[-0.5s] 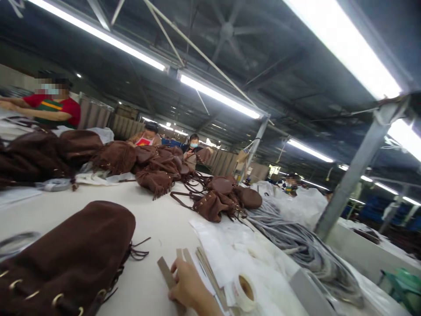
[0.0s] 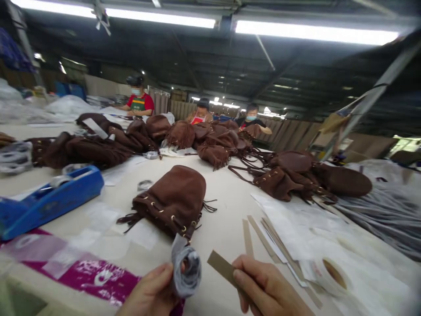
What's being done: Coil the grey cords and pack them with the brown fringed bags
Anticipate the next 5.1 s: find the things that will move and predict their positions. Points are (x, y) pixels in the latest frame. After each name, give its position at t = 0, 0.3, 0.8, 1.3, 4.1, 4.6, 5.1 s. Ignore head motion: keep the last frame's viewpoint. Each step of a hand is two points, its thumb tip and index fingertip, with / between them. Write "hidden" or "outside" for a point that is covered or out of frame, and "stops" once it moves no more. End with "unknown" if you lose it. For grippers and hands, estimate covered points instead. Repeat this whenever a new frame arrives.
coiled grey cord: (187, 269) (187, 271) (185, 271) (186, 272) (201, 265) (202, 264) (203, 263)
cardboard strip: (224, 267) (201, 276) (194, 279) (197, 282) hidden hidden hidden
left hand: (178, 265)/(184, 261) (180, 264)/(188, 266) (183, 272)/(190, 272) (186, 275)/(193, 269) (201, 284)/(200, 269) unknown
right hand: (231, 268)/(238, 291) (210, 282)/(220, 306) (203, 279)/(207, 302) (198, 277)/(208, 296) unknown

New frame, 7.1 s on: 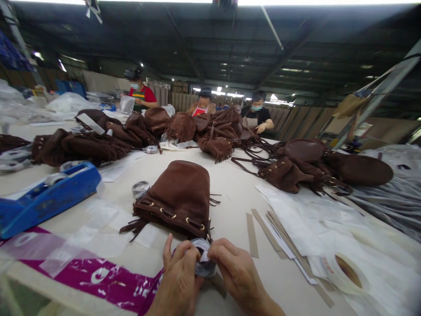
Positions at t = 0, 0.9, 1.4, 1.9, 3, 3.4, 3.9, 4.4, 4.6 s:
coiled grey cord: (202, 257) (199, 247) (201, 252) (200, 254) (198, 259) (197, 255) (198, 256) (201, 258) (201, 258)
cardboard strip: (216, 281) (194, 238) hidden hidden hidden hidden (205, 276) (207, 270) hidden
left hand: (192, 270)/(206, 260) (193, 256)/(191, 255) (193, 274)/(204, 269) (198, 275)/(206, 269) (196, 285)/(205, 270) (194, 280)/(200, 274) (192, 279)/(200, 279) (200, 278)/(207, 269) (202, 271)/(204, 259)
right hand: (215, 254)/(207, 263) (221, 266)/(212, 264) (211, 261)/(209, 269) (208, 265)/(202, 258) (204, 266)/(202, 272) (206, 265)/(204, 274) (214, 271)/(203, 278) (215, 262)/(207, 269) (211, 253)/(208, 260)

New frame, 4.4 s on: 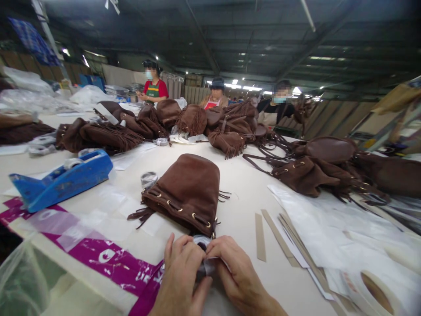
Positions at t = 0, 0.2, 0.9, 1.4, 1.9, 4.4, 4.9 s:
left hand: (202, 273)/(209, 265) (203, 267)/(207, 255) (205, 272)/(209, 266) (206, 262)/(214, 254) (201, 258)/(204, 254) unknown
right hand: (218, 259)/(209, 266) (215, 250)/(210, 257) (216, 256)/(208, 261) (217, 243)/(210, 249) (218, 248)/(208, 253) unknown

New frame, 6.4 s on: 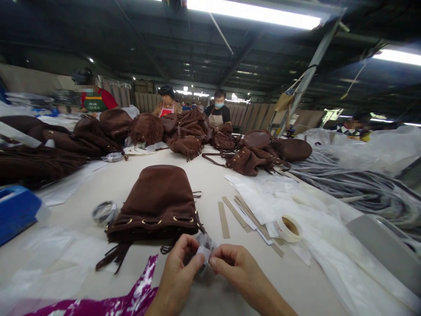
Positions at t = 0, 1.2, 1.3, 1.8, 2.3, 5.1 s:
brown fringed bag: (157, 205) (157, 205) (157, 205) (157, 205) (157, 205) (166, 203)
piece of clear tape: (210, 258) (216, 254) (212, 253) (213, 250) (218, 254) hidden
left hand: (204, 254)/(198, 253) (208, 248)/(204, 248) (208, 248)/(204, 248) (209, 251)/(205, 258) (206, 245)/(203, 256) (142, 214)/(156, 208)
right hand: (211, 262)/(212, 271) (220, 261)/(222, 256) (217, 259)/(219, 256) (214, 259)/(215, 252) (225, 257)/(223, 268) unknown

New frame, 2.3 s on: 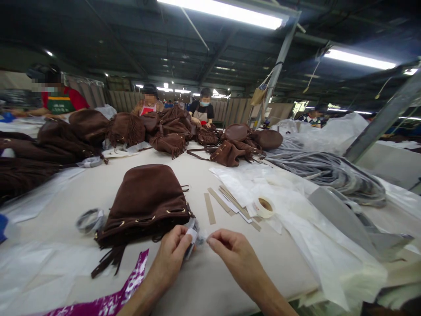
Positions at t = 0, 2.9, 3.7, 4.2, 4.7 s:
brown fringed bag: (145, 205) (152, 201) (142, 184) (135, 146) (141, 190)
coiled grey cord: (191, 237) hidden (179, 198) (142, 159) (174, 212)
coiled grey cord: (91, 222) (91, 222) (91, 222) (137, 167) (64, 213)
left hand: (192, 232)/(191, 242) (128, 216)/(143, 208) (131, 192)/(137, 188) (91, 137)/(96, 134) (157, 202)/(158, 199)

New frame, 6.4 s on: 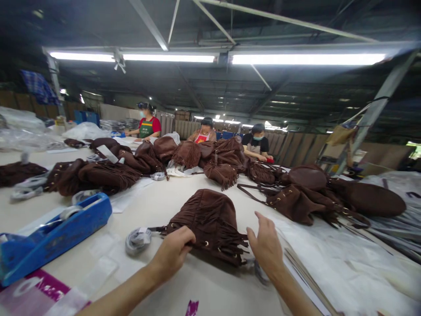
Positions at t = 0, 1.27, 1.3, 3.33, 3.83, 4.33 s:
brown fringed bag: (207, 225) (219, 232) (220, 232) (211, 225) (211, 220) (208, 222)
left hand: (188, 246)/(195, 247) (217, 247)/(207, 261) (217, 248)/(207, 261) (207, 253)/(206, 253) (205, 252)/(210, 260) (208, 247)/(206, 249)
right hand: (251, 226)/(252, 215) (204, 269)/(209, 272) (205, 270)/(209, 272) unknown

